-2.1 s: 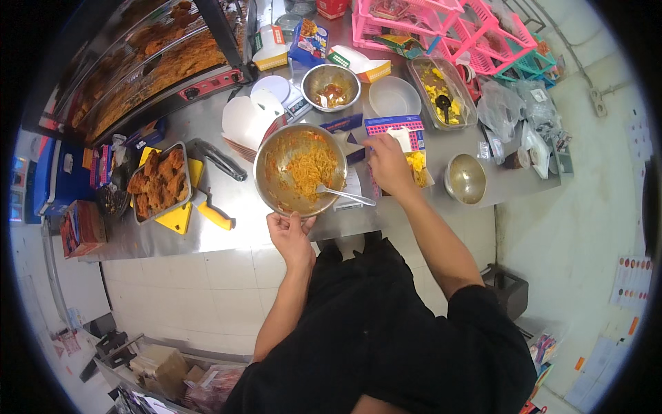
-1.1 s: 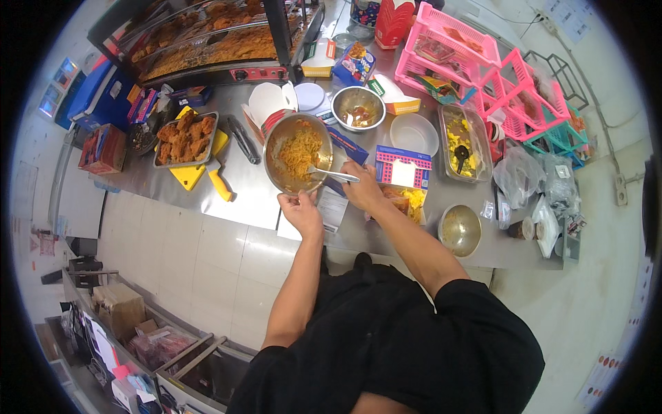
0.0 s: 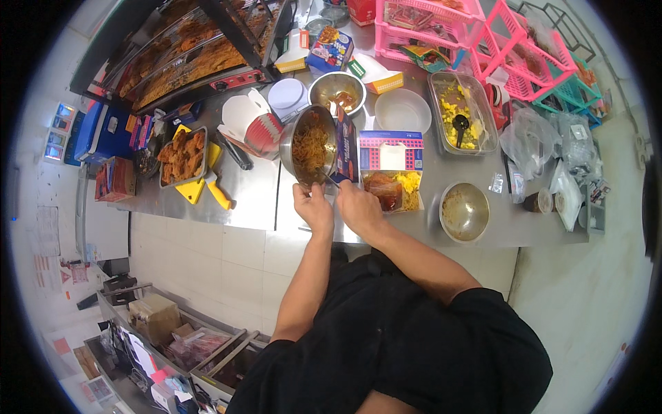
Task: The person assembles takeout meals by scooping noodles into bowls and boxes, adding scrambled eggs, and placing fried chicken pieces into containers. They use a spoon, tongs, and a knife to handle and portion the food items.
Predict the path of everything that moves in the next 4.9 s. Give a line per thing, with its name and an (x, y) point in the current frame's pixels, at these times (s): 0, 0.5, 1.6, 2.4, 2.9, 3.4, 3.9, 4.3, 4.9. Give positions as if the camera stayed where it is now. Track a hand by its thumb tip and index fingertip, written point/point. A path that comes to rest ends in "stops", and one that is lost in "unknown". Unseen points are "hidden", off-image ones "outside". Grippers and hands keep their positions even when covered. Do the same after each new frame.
large steel mixing bowl: (308, 145) (317, 134) (319, 132) (320, 127) (327, 132) (321, 131) stops
metal spoon: (329, 179) (344, 170) hidden hidden hidden hidden (337, 179) (334, 179) (330, 178)
portion of noodles: (310, 149) (326, 145) hidden hidden hidden hidden hidden hidden hidden
left hand: (315, 183)/(314, 188) (318, 172)/(314, 178) (318, 171)/(314, 175) (308, 162)/(304, 165) (313, 165)/(312, 163) (310, 165)/(305, 167) (311, 162)/(308, 159) (306, 167)/(303, 167) (307, 167)/(301, 169)
right hand: (340, 195)/(347, 192) (348, 194)/(354, 189) (333, 186)/(336, 179) (329, 184)/(332, 183) (336, 182)/(338, 180) (334, 181)/(333, 182) (338, 189)/(336, 189) (337, 185)/(335, 187) (321, 189)/(325, 186)

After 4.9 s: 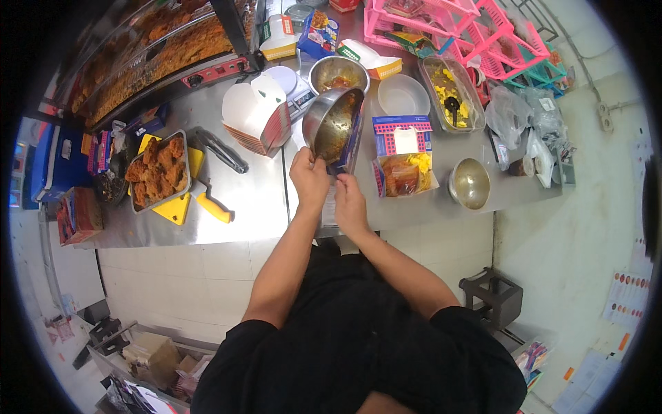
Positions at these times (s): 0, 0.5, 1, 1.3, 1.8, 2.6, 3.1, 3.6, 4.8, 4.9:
large steel mixing bowl: (332, 124) (326, 122) (320, 123) (320, 123) (321, 116) (316, 113) (316, 115) (292, 187) (114, 253) (112, 244)
metal spoon: (341, 169) (337, 169) (336, 172) (341, 166) (359, 98) (352, 106) (347, 91) (316, 173) (118, 245) (116, 236)
left hand: (318, 160)/(313, 163) (312, 156)/(306, 162) (305, 153)/(298, 161) (299, 154)/(292, 163) (300, 144)/(291, 147) (307, 154)/(303, 157) (309, 157)/(305, 165) (294, 231)/(288, 233) (130, 269)/(130, 273) (126, 263)/(126, 266)
right hand: (338, 182)/(339, 178) (338, 184)/(342, 180) (341, 186)/(346, 183) (362, 181)/(359, 186) (378, 94)/(374, 88) (371, 96)/(368, 92) (365, 84)/(362, 83) (360, 126)/(351, 105) (222, 226)/(222, 213) (209, 211)/(211, 200)

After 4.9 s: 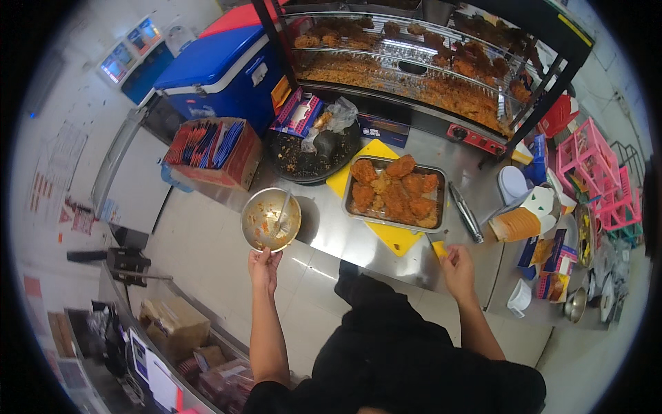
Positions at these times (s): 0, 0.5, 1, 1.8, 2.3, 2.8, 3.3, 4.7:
large steel mixing bowl: (271, 219) (266, 195) stops
metal spoon: (281, 214) (277, 191) stops
yellow-handled knife: (437, 245) (437, 245) (437, 245) (437, 245) (437, 245) (437, 245) (437, 245) (415, 228)
left hand: (267, 247)/(263, 250) (233, 238)/(246, 245) (283, 165)/(291, 170) (339, 284)/(353, 282) (432, 349)/(440, 352) (363, 258)/(392, 269) (322, 180)/(345, 184) (423, 118)/(425, 102)
right hand: (440, 259)/(445, 251) (357, 105)/(363, 101) (273, 188)/(278, 175) (340, 285)/(343, 288) (398, 350)/(414, 347) (345, 313)/(348, 314) (334, 247)/(340, 246) (427, 275)/(438, 264)

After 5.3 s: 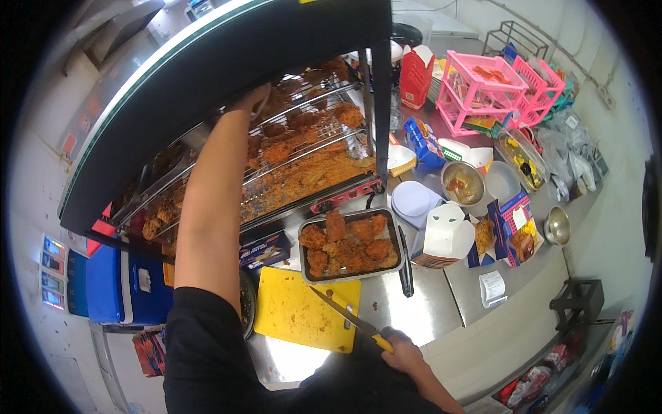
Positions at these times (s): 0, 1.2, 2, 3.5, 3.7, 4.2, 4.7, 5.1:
yellow-handled knife: (354, 319) (372, 324) (324, 323) (314, 318) (318, 320) (309, 307) (305, 313) (314, 302)
fried chicken cutlet: hidden (281, 312) (314, 316) stops
left hand: (264, 70)/(258, 55) (283, 318)/(275, 311) (316, 325)/(299, 314) (317, 328)/(303, 316) (317, 328)/(303, 316) (315, 330)/(300, 317) (315, 332)/(303, 319) (315, 325)/(299, 312)
right hand: (384, 354)/(389, 340) (396, 355)/(400, 341) (352, 342)/(362, 341) (343, 339)/(353, 346) (343, 342)/(354, 346) (331, 329)/(341, 338) (326, 332)/(341, 339) (336, 325)/(347, 333)

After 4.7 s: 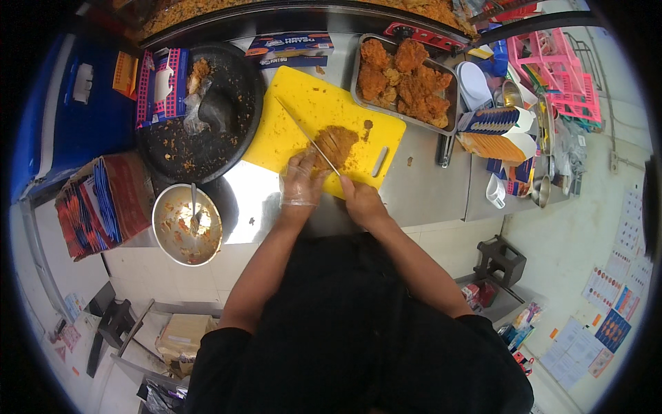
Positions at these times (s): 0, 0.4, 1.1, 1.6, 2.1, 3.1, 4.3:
yellow-handled knife: (316, 145) (344, 133) (331, 127) (347, 125) (347, 122) (380, 146) (391, 153)
fried chicken cutlet: (331, 148) (332, 146) (334, 147) (337, 144) (334, 145) (327, 142) (307, 130)
left hand: (324, 173)/(314, 152) (330, 164)/(315, 142) (337, 155)/(325, 135) (344, 148)/(328, 127) (341, 160)/(324, 120) (325, 166)/(336, 148) (313, 138)/(322, 129)
right hand: (342, 177)/(346, 191) (370, 171)/(365, 184) (362, 160)/(365, 176) (377, 156)/(377, 174) (376, 150)/(370, 163) (382, 180)/(396, 178) (412, 221)/(421, 218)

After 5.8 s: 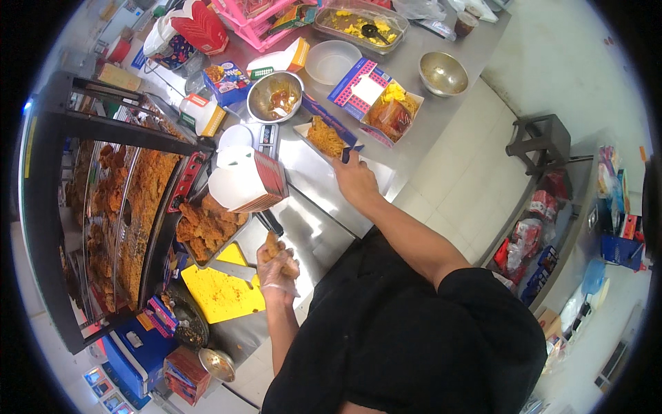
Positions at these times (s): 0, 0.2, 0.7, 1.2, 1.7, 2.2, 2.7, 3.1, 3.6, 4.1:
blue takeout box: (328, 135) (330, 137) (337, 156) (336, 161) (333, 162) (329, 162) (331, 156) stops
portion of noodles: (325, 137) (329, 139) (345, 161) (338, 162) (331, 162) (325, 163) (323, 157) stops
fried chicken cutlet: (279, 256) (297, 221) (332, 164) (341, 170) (332, 171) (331, 169) (335, 164) stops
left hand: (286, 253)/(269, 238) (303, 218)/(290, 200) (337, 162)/(333, 152) (336, 167)/(333, 157) (309, 169)/(308, 158) (308, 166)/(308, 161) (312, 184)/(310, 178) (318, 185)/(308, 170) (241, 254)/(250, 241) (231, 273)/(237, 258)
right hand: (339, 175)/(340, 164) (351, 168)/(351, 160) (358, 183)/(359, 176) (360, 187)/(360, 178) (357, 181)/(360, 177) (358, 180)/(360, 176) (360, 173)/(363, 169) (366, 168)/(364, 160) (289, 288)/(292, 270) (244, 289)/(247, 278)

